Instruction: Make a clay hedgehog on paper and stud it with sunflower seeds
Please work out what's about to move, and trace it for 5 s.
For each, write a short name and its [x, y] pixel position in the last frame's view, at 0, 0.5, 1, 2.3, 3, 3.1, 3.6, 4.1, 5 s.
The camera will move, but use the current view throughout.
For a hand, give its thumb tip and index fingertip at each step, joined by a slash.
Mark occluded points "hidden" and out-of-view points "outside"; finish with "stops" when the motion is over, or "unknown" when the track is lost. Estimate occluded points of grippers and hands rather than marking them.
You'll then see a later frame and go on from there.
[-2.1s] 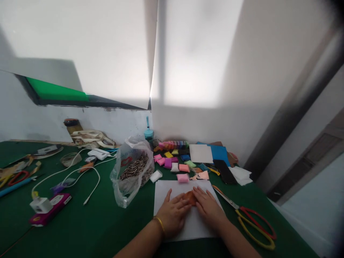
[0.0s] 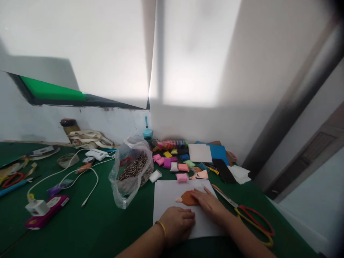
black clay packet: hidden hidden hidden [181, 150] [181, 180] [183, 184] [184, 190] [185, 192] [182, 186]
left hand: [192, 229]/[196, 225] [192, 227]/[195, 225] [192, 227]/[195, 226] [171, 188]/[174, 188] [177, 179]/[177, 179] [177, 182]/[178, 182] [182, 191]/[178, 194] [181, 190]/[179, 196] [182, 192]/[183, 198]
right hand: [199, 196]/[191, 191] [196, 219]/[188, 201] [194, 212]/[189, 193] [184, 150]/[183, 149] [185, 190]/[183, 173] [186, 191]/[182, 176] [184, 196]/[181, 181] [184, 197]/[181, 187] [186, 192]/[188, 199]

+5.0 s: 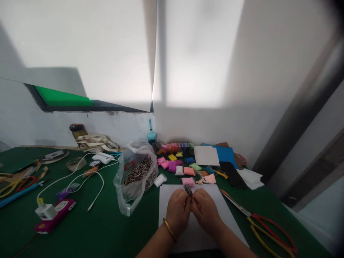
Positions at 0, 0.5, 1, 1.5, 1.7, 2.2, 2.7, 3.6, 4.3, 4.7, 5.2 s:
black clay packet: [189, 191] [189, 194] [192, 197] [191, 200] [191, 201] [192, 190] [186, 199] [181, 175] [174, 178] stops
plastic bag of sunflower seeds: [137, 176] [137, 176] [137, 176] [137, 176] [137, 176] [137, 176] [137, 176] [137, 176] [137, 176] [129, 174] [135, 179]
light pink clay packet: [188, 181] [188, 181] [188, 181] [188, 181] [188, 181] [188, 181] [188, 181] hidden [184, 175] [186, 177] [186, 177]
left hand: [188, 198]/[189, 204] [183, 194]/[186, 198] [186, 197]/[189, 198] [188, 201]/[189, 201] [187, 201]/[190, 202] [182, 191]/[185, 194] [181, 191]/[183, 194] [179, 186]/[176, 184] [175, 187]/[175, 185] [147, 173]/[146, 170] [158, 179]/[157, 178]
right hand: [193, 198]/[195, 206] [189, 204]/[191, 185] [192, 199]/[190, 195] [192, 200]/[189, 199] [191, 202]/[189, 201] [195, 193]/[191, 188] [186, 203]/[183, 194] [183, 179]/[178, 170] [190, 178]/[189, 175] [212, 187]/[209, 189] [212, 192]/[208, 192]

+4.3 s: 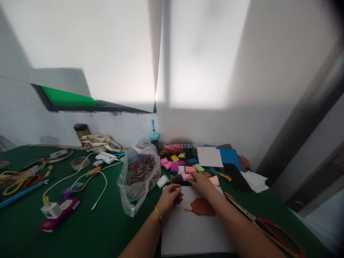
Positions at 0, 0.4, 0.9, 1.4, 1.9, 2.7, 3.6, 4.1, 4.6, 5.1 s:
plastic bag of sunflower seeds: [140, 176] [132, 174] [138, 179] [133, 178] stops
left hand: [179, 188]/[178, 186] [150, 173]/[149, 171] [161, 180]/[160, 179] [168, 191]/[166, 190] [193, 196]/[187, 195] [194, 200]/[189, 199] [192, 199]/[191, 198] [187, 195]/[186, 194] [171, 188]/[172, 184] [174, 193]/[172, 191]
right hand: [193, 180]/[192, 176] [215, 189]/[213, 191] [215, 194]/[212, 194] [211, 193]/[207, 190] [194, 199]/[192, 198] [195, 202]/[193, 202] [197, 196]/[198, 202] [196, 195]/[198, 199] [206, 189]/[204, 187] [207, 189]/[205, 189]

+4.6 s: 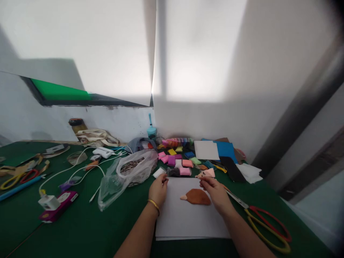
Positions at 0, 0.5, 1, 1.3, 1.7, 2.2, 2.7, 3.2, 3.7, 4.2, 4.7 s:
left hand: [167, 181]/[168, 176] [171, 185]/[169, 183] [169, 188]/[171, 185] [176, 201]/[184, 194] [177, 203]/[186, 194] [178, 202]/[188, 195] [176, 202]/[186, 196] [172, 201]/[183, 194] [173, 201]/[182, 198] [182, 198]/[180, 200] [182, 197]/[179, 199]
right hand: [201, 180]/[200, 178] [202, 181]/[200, 181] [206, 179]/[206, 183] stops

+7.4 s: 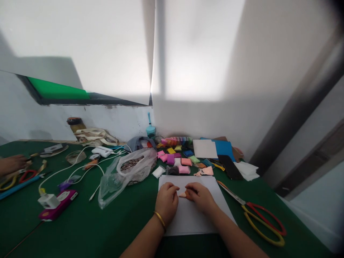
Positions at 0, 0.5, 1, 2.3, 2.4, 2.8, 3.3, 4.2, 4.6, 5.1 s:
left hand: [175, 193]/[180, 189] [174, 193]/[179, 190] [174, 194]/[179, 192] [174, 194]/[179, 192] [174, 194]/[179, 192] [176, 196]/[182, 192] [175, 199]/[184, 192] [171, 192]/[175, 183] [162, 185]/[164, 178] [166, 183]/[166, 183]
right hand: [189, 189]/[186, 188] [189, 188]/[186, 188] [184, 194]/[183, 196] [185, 196]/[181, 195] [186, 196]/[181, 195] [200, 184]/[195, 183] [201, 183]/[196, 183] [191, 199]/[187, 184] [200, 185]/[197, 176] [202, 182]/[199, 177]

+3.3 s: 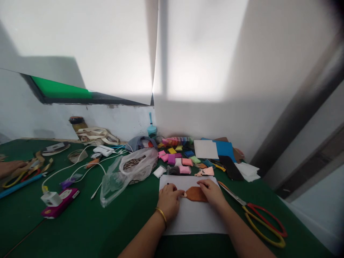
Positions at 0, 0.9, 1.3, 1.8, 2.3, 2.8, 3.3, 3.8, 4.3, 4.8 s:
small black clay ball: [168, 184] [168, 184] [168, 184] [167, 184] [170, 183] [185, 178] hidden hidden hidden hidden
small peach clay piece: hidden hidden [198, 174] [198, 174] [198, 174] [198, 174] [198, 174] [200, 171] [197, 180] [190, 188]
left hand: [176, 198]/[185, 192] [171, 191]/[176, 183] [163, 185]/[165, 178] [167, 182]/[167, 183] [171, 182]/[173, 184] [185, 179]/[185, 178] [192, 171]/[193, 170] [199, 171]/[198, 172] [200, 181]/[196, 181] [190, 191]/[192, 191]
right hand: [201, 183]/[197, 183] [192, 199]/[188, 184] [200, 185]/[198, 176] [203, 182]/[200, 177] [202, 182]/[199, 178] [203, 182]/[199, 177] [204, 181]/[200, 176] [208, 179]/[204, 173] [199, 180]/[196, 176] [191, 187]/[190, 189]

